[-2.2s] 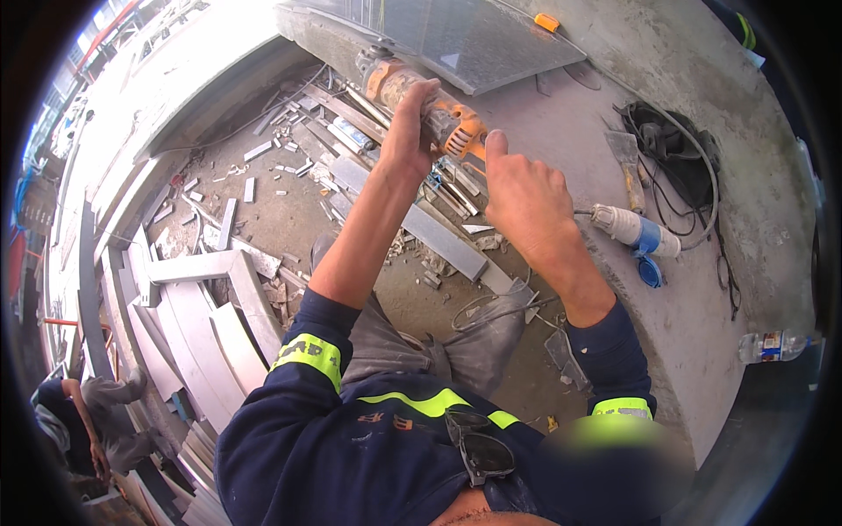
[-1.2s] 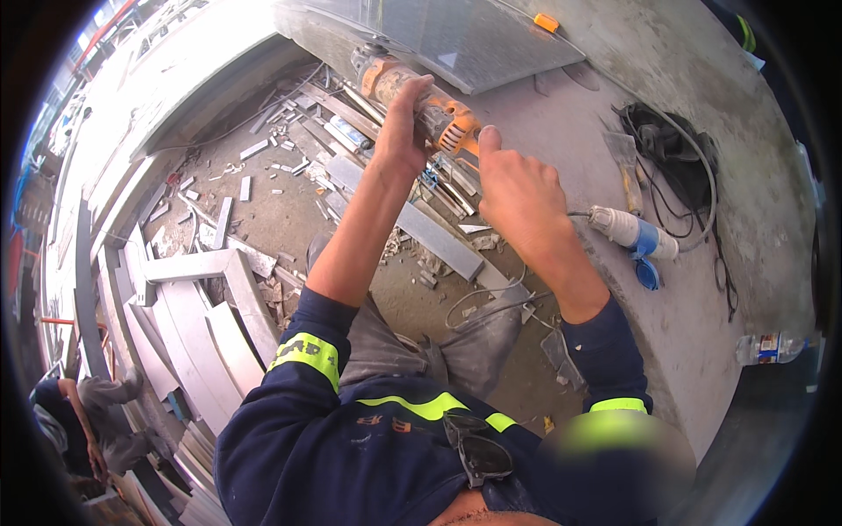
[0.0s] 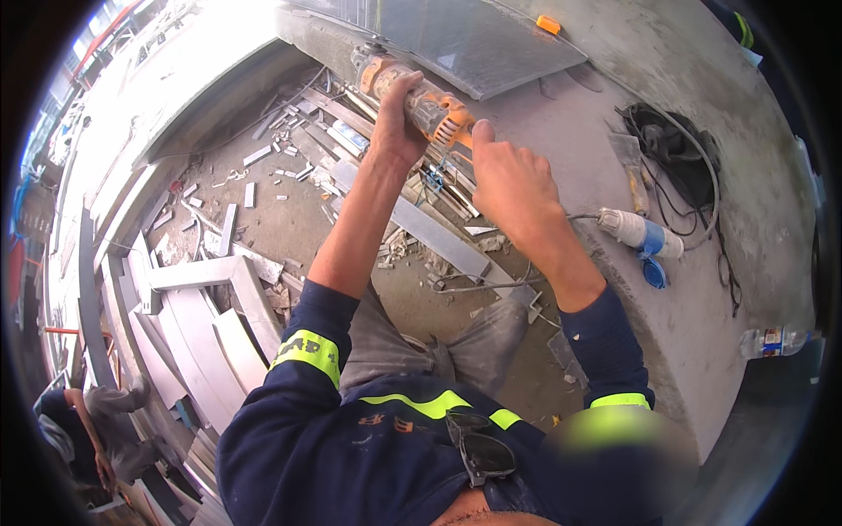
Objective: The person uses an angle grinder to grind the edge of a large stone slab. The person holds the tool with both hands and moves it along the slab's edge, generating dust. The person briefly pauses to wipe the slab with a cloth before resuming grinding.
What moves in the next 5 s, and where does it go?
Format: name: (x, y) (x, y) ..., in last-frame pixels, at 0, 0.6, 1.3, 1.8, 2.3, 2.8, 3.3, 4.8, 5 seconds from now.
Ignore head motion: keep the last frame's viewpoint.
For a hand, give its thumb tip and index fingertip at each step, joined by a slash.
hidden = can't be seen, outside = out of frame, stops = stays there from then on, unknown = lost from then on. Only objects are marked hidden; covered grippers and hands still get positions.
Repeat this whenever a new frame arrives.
orange angle grinder: (437, 114) (409, 91) (440, 115) (412, 93) (449, 124) (419, 98) (436, 112) (427, 105) (419, 98)
left hand: (414, 73)/(424, 79) (389, 57)/(412, 62) (418, 74)/(432, 80) (393, 57)/(414, 62) (425, 80)/(436, 86) (399, 59)/(420, 66) (413, 70)/(429, 78) (407, 65)/(425, 72) (400, 60)/(418, 70)
right hand: (491, 179)/(490, 145) (458, 140)/(457, 118) (498, 174)/(496, 150) (462, 145)/(460, 120) (509, 189)/(504, 158) (468, 151)/(468, 125) (490, 172)/(488, 143) (478, 155)/(478, 135) (464, 147)/(466, 126)

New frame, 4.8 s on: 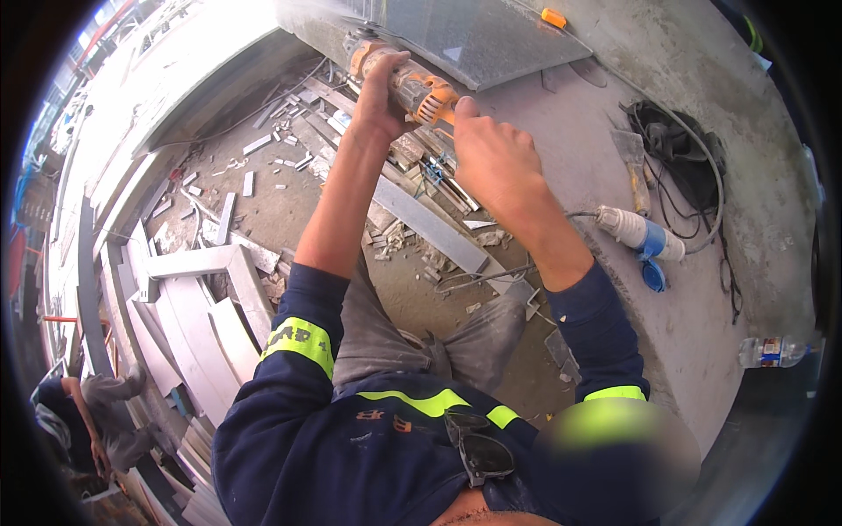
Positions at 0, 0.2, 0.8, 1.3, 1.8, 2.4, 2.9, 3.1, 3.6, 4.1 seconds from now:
orange angle grinder: (422, 95) (415, 87) (456, 124) (473, 137) (469, 134) (425, 95) (426, 99) (434, 104) (416, 89) (358, 150)
left hand: (403, 54)/(422, 62) (396, 49)/(415, 60) (432, 75)/(440, 82) (451, 88)/(455, 94) (444, 85)/(451, 93) (403, 55)/(420, 62) (404, 56)/(425, 64) (411, 61)/(428, 68) (399, 49)/(418, 60) (333, 117)/(356, 118)
right hand: (473, 147)/(474, 126) (460, 138)/(462, 116) (512, 191)/(512, 161) (532, 205)/(532, 178) (526, 200)/(526, 175) (474, 149)/(475, 128) (478, 158)/(476, 131) (487, 166)/(486, 138) (463, 141)/(464, 118) (398, 177)/(391, 146)

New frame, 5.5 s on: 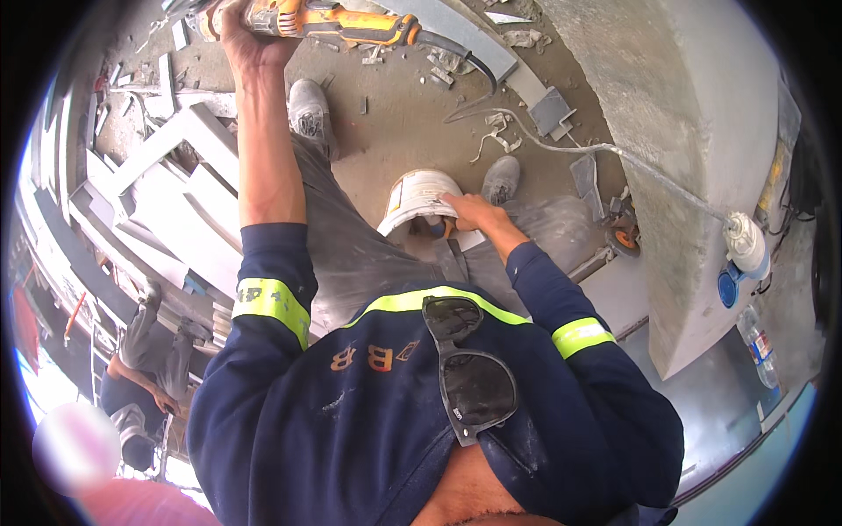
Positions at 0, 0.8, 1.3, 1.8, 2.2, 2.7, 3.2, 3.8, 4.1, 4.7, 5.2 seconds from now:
orange angle grinder: (296, 18) (388, 49) outside outside outside hidden outside outside outside hidden hidden
right hand: (459, 220)/(441, 195) (477, 117)/(448, 57) (626, 126)/(683, 57) (662, 111)/(693, 51) (666, 111)/(698, 46) (600, 13)/outside (644, 84)/(679, 13) (657, 170)/(701, 107) (647, 69)/(674, 2) (624, 57)/outside outside

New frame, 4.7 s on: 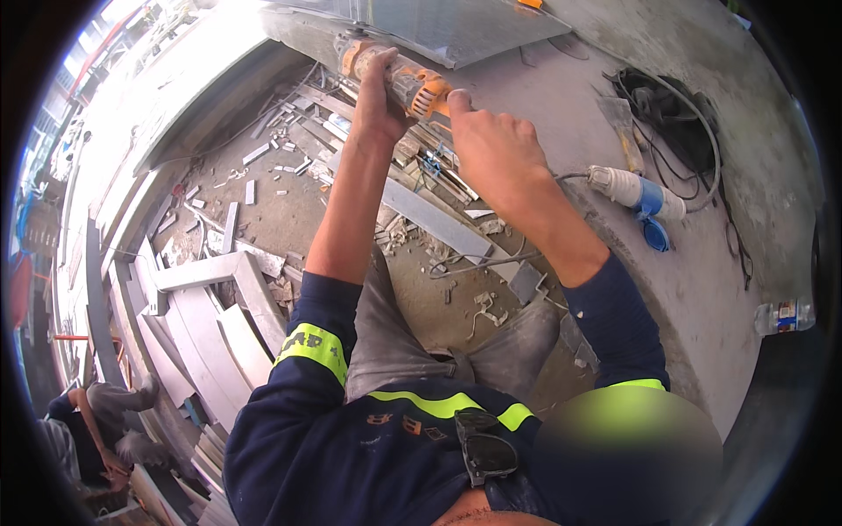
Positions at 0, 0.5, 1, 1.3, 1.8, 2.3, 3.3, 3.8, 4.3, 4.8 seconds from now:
orange angle grinder: (418, 89) (400, 76) (459, 116) (465, 120) (447, 105) (422, 86) (472, 126) (468, 122) (441, 100) (430, 93)
left hand: (392, 52)/(413, 58) (380, 41)/(403, 48) (424, 69)/(436, 76) (430, 73)/(443, 79) (416, 63)/(427, 71) (395, 49)/(410, 58) (440, 78)/(447, 85) (435, 76)/(442, 84) (411, 59)/(423, 68) (399, 53)/(419, 60)
right hand: (475, 140)/(470, 105) (450, 117)/(448, 94) (521, 181)/(510, 130) (526, 175)/(520, 135) (508, 161)/(497, 116) (475, 130)/(469, 96) (534, 189)/(524, 141) (530, 186)/(520, 136) (500, 149)/(493, 112) (486, 139)/(482, 108)

